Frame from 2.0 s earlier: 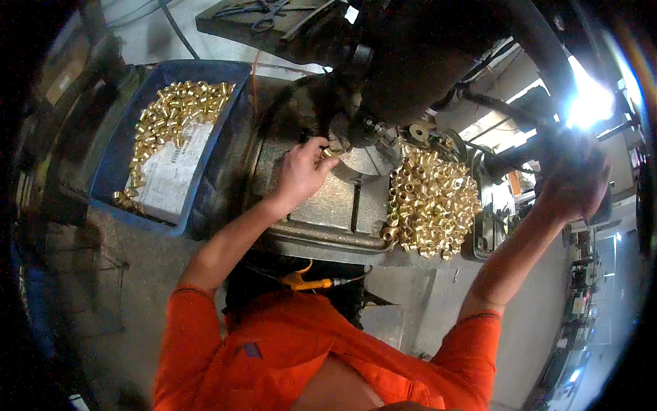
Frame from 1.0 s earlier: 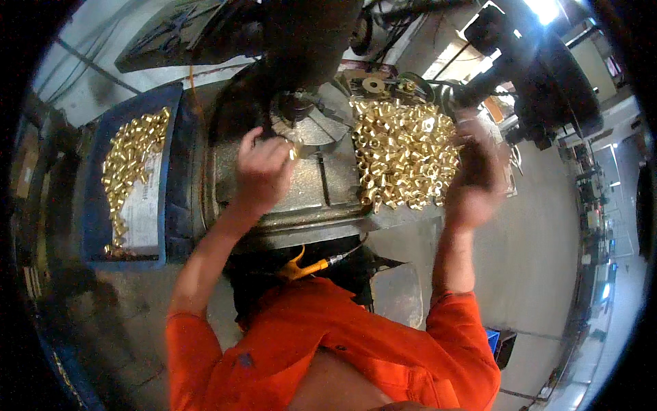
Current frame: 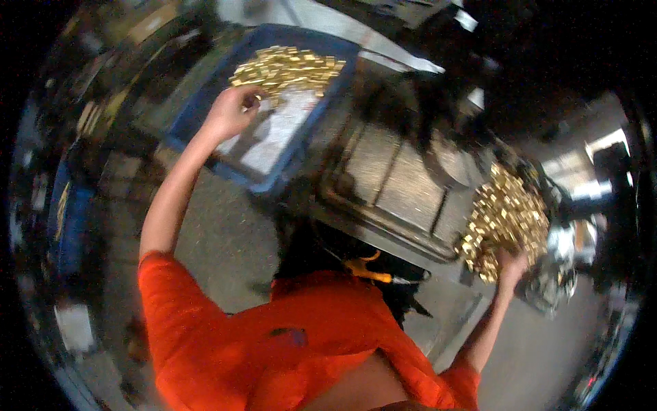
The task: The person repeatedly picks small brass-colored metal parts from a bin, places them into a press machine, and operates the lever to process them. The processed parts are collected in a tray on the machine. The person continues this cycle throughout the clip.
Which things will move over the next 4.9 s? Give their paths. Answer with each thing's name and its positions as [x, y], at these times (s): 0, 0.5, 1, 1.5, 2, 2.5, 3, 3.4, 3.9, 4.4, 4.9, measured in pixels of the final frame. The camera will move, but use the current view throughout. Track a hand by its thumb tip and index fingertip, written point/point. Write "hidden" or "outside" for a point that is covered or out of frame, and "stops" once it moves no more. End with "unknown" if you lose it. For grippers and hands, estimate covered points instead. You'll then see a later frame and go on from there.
dark metal press lever: hidden hidden hidden hidden hidden hidden [594, 110] [562, 197] [596, 151] [575, 194] [595, 142]
small brass fitting: hidden hidden [231, 112] [394, 236] [417, 221] [430, 163] [427, 159] [430, 161] [430, 152] [433, 150] [429, 168]
left hand: [255, 108]/[261, 95] [218, 138]/[221, 129] [241, 120]/[235, 119] [396, 221]/[389, 237] [418, 210]/[420, 217] [434, 152]/[426, 151] [431, 149]/[421, 147] [432, 151]/[424, 149] [431, 158]/[428, 145] [426, 164]/[434, 157] [426, 171]/[434, 162]
right hand: [505, 248]/[515, 239] [511, 247]/[517, 232] [508, 268]/[511, 247] [414, 261]/[405, 251] [442, 246]/[434, 242] [505, 245]/[499, 230] unknown

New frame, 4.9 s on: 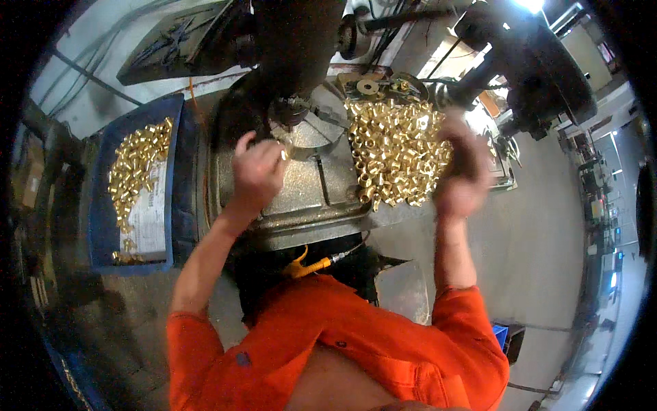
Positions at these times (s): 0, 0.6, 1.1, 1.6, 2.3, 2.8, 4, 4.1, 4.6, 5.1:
dark metal press lever: [411, 17] hidden hidden hidden hidden hidden [421, 83] [413, 90] [439, 22] [412, 86]
small brass fitting: [284, 155] [398, 163] hidden hidden hidden hidden hidden hidden hidden hidden
small brass fitting: hidden hidden hidden hidden [288, 225] [301, 196] [292, 145] [288, 146] [281, 141] [284, 137]
left hand: [284, 159]/[285, 147] [287, 190]/[294, 176] [129, 236]/[121, 225] [132, 243]/[135, 231] [285, 235]/[281, 219] [292, 184]/[297, 185] [289, 136]/[284, 137] [285, 135]/[280, 136] [287, 145]/[278, 134] [284, 152]/[288, 142]
right hand: [440, 173]/[450, 126] [397, 170]/[397, 151] [426, 159]/[426, 145] [427, 177]/[425, 162] [323, 231]/[299, 231] [352, 203]/[334, 199] [507, 196]/[498, 174] [477, 179]/[471, 183] [532, 27]/[537, 34] [482, 175]/[482, 172]

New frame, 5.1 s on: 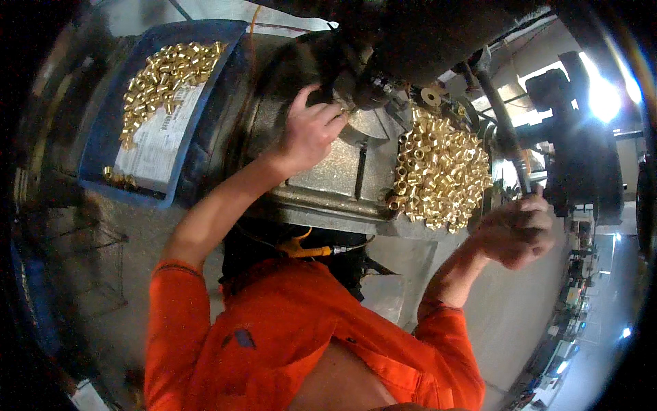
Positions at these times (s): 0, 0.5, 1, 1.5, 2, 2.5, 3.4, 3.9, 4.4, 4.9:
dark metal press lever: [505, 128] hidden hidden hidden hidden hidden hidden hidden [530, 45] [501, 130]
small brass fitting: [342, 110] [354, 147] [450, 159] hidden hidden hidden hidden hidden hidden hidden
small brass fitting: hidden hidden hidden hidden hidden [160, 138] [330, 180] [343, 122] stops
left hand: [335, 125]/[345, 117] [347, 157]/[357, 138] [339, 150]/[355, 130] [116, 150]/[115, 135] [116, 163]/[120, 153] [154, 129]/[158, 120] [324, 169]/[330, 173] [344, 107]/[338, 109] [339, 105]/[331, 108] [341, 104]/[337, 108]
right hand: [527, 238]/[524, 232] [430, 206]/[442, 171] [451, 158]/[452, 148] [466, 153]/[469, 141] [462, 191]/[464, 175] [420, 214]/[406, 187] [356, 195]/[345, 191] [453, 183]/[442, 171] [584, 65]/[585, 63] [520, 247]/[508, 239]

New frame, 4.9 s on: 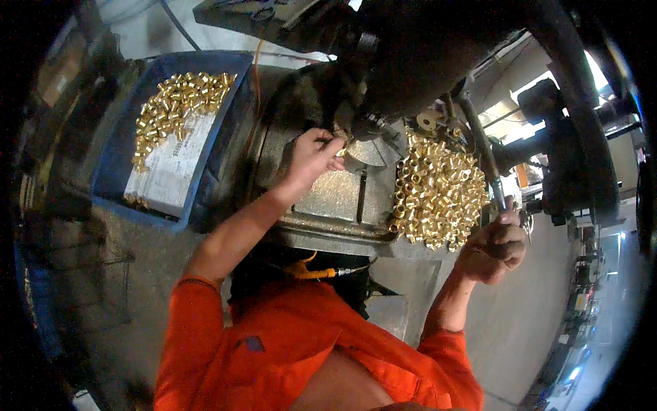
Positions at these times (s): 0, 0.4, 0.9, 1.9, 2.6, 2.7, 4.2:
dark metal press lever: [486, 151] [520, 101] [499, 145] hidden hidden hidden hidden
small brass fitting: [342, 151] [340, 155] [338, 147] [385, 207] [448, 162] [447, 160] hidden
left hand: [340, 137]/[336, 140] [336, 144]/[334, 147] [333, 158]/[336, 150] [382, 203]/[376, 204] [220, 152]/[219, 148] [204, 150]/[202, 146] [140, 182]/[140, 173]
right hand: [510, 258]/[499, 252] [601, 137]/[593, 135] [543, 246]/[533, 239] [383, 240]/[378, 219] [445, 167]/[453, 166] [446, 167]/[452, 164] [300, 280]/[289, 271]

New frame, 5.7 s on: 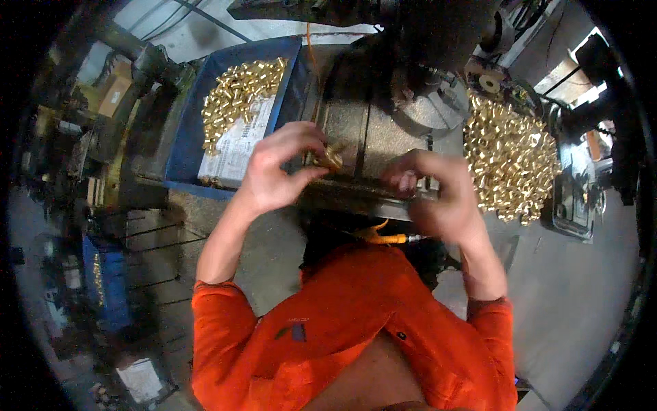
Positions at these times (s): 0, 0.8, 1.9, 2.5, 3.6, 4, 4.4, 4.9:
dark metal press lever: hidden hidden hidden hidden [543, 111] [573, 76] [562, 84] [564, 102]
small brass fitting: [330, 158] [388, 202] [406, 204] [402, 119] [403, 119] [400, 110] stops
left hand: [320, 172]/[320, 153] [364, 213]/[372, 207] [398, 191]/[406, 200] [400, 108]/[396, 109] [401, 109]/[395, 109] [401, 114]/[394, 106] [399, 123]/[404, 113] [396, 122]/[402, 112]
right hand: [409, 214]/[390, 189] [419, 218]/[402, 213] [437, 194]/[424, 203] [469, 209]/[458, 198] [579, 238]/[570, 222] unknown

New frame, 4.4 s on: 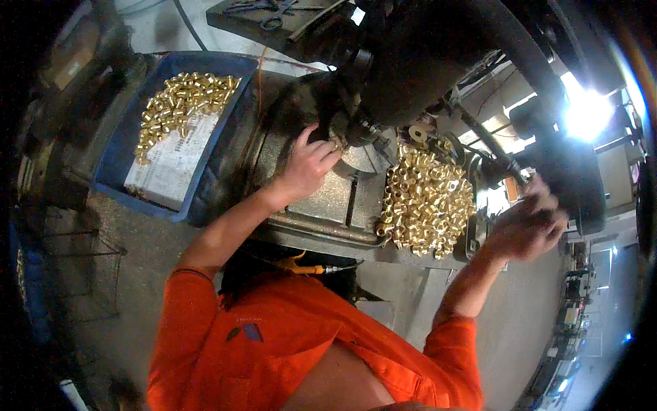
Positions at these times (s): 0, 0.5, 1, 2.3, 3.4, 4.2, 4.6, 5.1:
dark metal press lever: [493, 145] [491, 159] [476, 66] hidden hidden hidden [507, 106] [469, 163]
small brass fitting: [338, 146] [339, 150] [382, 208] hidden hidden hidden hidden hidden
small brass fitting: hidden hidden hidden hidden [331, 232] [340, 155] stops
left hand: [334, 162]/[340, 154] [332, 161]/[340, 153] [371, 220]/[383, 209] [146, 162]/[151, 152] [326, 230]/[331, 226] [337, 150]/[331, 150] stops
right hand: [549, 218]/[541, 220] [507, 254]/[530, 226] [376, 238]/[377, 215] [434, 228]/[434, 210] [356, 243]/[340, 236] [499, 116]/[497, 107] [578, 148]/[575, 138] [488, 258]/[481, 255]

